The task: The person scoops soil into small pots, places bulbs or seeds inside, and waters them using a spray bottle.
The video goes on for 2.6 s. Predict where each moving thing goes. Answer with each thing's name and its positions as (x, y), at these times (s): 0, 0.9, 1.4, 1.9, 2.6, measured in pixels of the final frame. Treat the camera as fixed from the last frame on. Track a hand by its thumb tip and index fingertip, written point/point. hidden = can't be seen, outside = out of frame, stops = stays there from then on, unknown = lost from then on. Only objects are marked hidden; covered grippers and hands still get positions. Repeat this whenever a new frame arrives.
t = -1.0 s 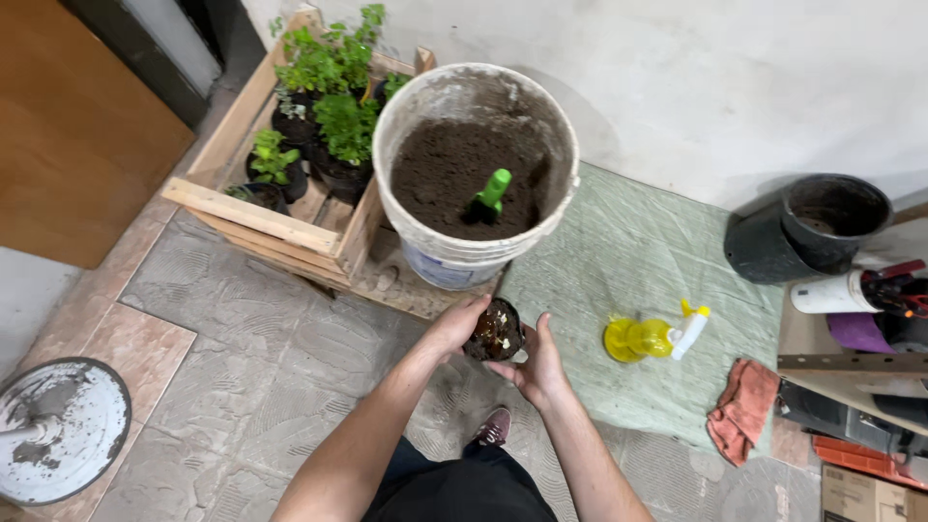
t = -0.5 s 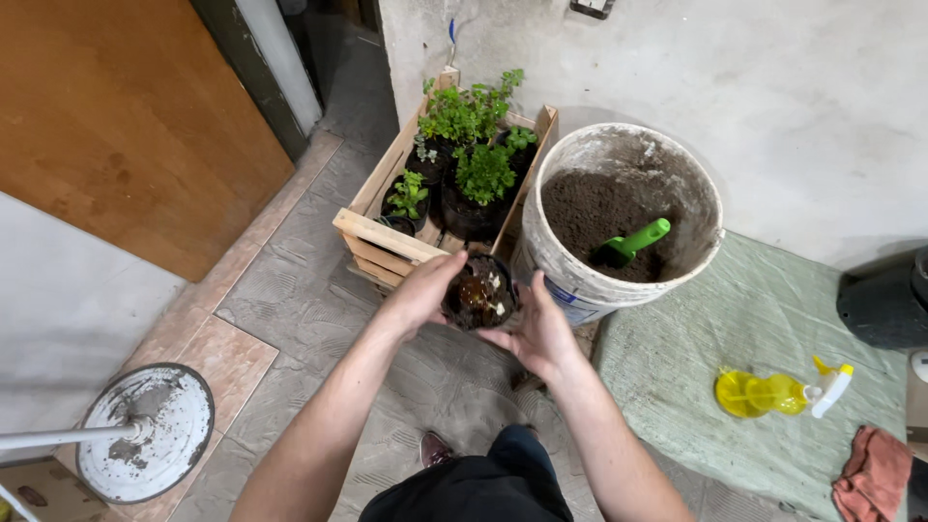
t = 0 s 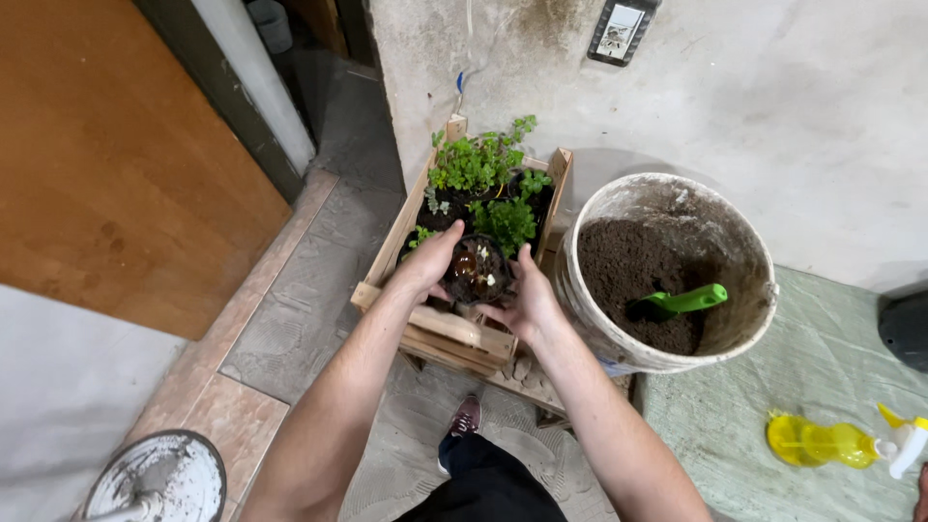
small black pot with bulbs: (477, 270) (469, 292) (466, 294) (467, 303) (470, 327)
left hand: (468, 219)/(457, 239) (471, 253)/(453, 271) (471, 261)/(455, 271) (504, 254)/(507, 261) (730, 448)/outside
right hand: (527, 241)/(500, 257) (493, 252)/(477, 282) (491, 254)/(482, 286) (498, 260)/(491, 263) outside/(738, 500)

